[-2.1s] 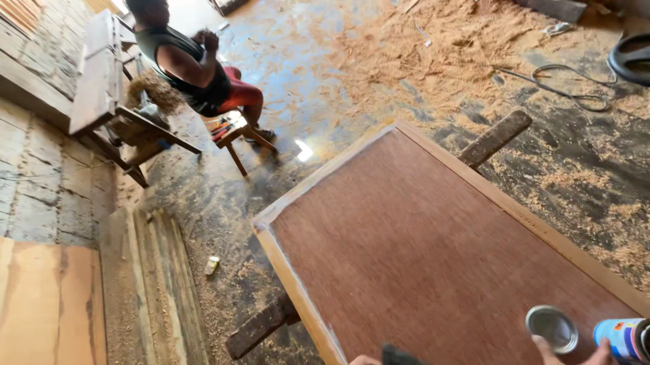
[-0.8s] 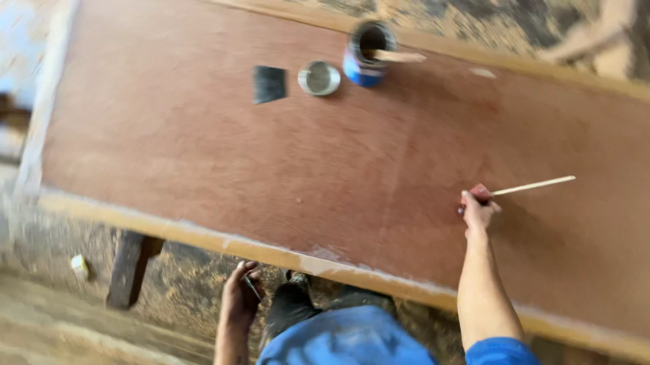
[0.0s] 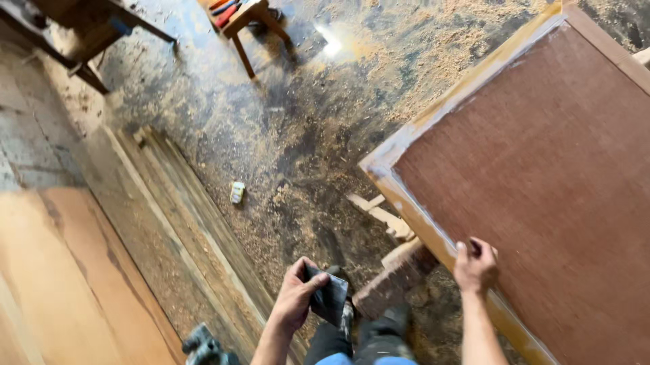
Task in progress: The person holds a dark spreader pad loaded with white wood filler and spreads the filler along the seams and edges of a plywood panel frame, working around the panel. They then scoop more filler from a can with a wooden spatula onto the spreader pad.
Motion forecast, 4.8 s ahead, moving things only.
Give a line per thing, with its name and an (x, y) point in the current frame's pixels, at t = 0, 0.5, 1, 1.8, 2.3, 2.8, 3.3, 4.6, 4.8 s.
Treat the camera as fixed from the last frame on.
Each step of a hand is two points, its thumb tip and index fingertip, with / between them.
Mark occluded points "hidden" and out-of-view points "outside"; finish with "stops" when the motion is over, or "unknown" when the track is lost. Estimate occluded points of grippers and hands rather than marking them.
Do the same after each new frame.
large dark spreader pad: (328, 297) (340, 191) (446, 108) outside outside outside outside outside outside
left hand: (325, 272)/(318, 271) (343, 171)/(338, 178) (421, 35)/(417, 50) outside outside outside outside outside outside
right hand: (469, 246)/(480, 244) (454, 198)/(459, 208) (432, 46)/(439, 52) outside outside outside outside outside outside

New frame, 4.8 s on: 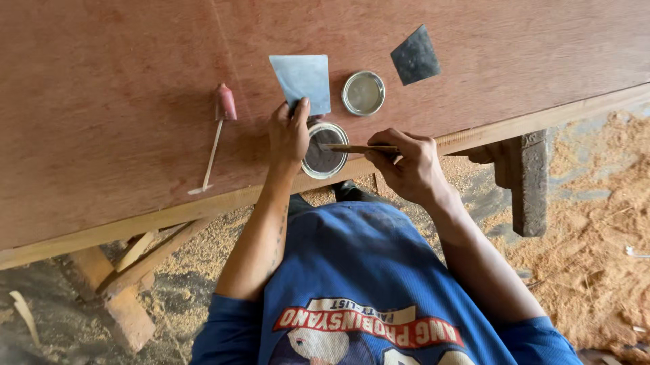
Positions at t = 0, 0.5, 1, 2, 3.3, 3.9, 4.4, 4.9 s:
large dark spreader pad: (303, 83) (345, 78) (354, 81) (359, 82) (267, 85) (225, 110) (278, 137) (278, 159)
blue filler can: (322, 149) (336, 144) (344, 147) (351, 150) (307, 152) (259, 188) stops
wooden spatula: (361, 149) (363, 138) (364, 144) (367, 137) (337, 159) (352, 154) (351, 150) (331, 142)
left hand: (305, 97)/(315, 103) (346, 92)/(343, 107) (353, 94)/(349, 107) (362, 90)/(355, 107) (268, 94)/(281, 95) (214, 126)/(206, 116) (242, 140)/(241, 102) (237, 161)/(245, 122)
right hand: (366, 150)/(370, 142) (366, 145)/(368, 143) (373, 151)/(374, 148) (374, 148)/(372, 143) (363, 166)/(356, 164) (387, 158)/(377, 152) (408, 149)/(398, 142) (371, 142)/(377, 132)

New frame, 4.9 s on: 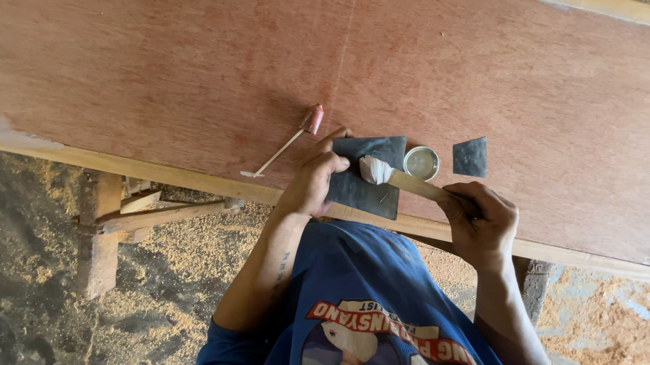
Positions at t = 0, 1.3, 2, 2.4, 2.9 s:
large dark spreader pad: (367, 176) (348, 195) (324, 194) (328, 193) (322, 171)
wooden spatula: (411, 184) (395, 188) (366, 191) (378, 177) (385, 170)
left hand: (339, 163)/(355, 140) (314, 176)/(318, 121) (290, 184)/(302, 133) (294, 182)/(307, 137) (283, 158)/(309, 120)
right hand: (442, 197)/(449, 192) (423, 204)/(429, 183) (397, 206)/(387, 189) (414, 184)/(406, 177) (406, 200)/(399, 172)

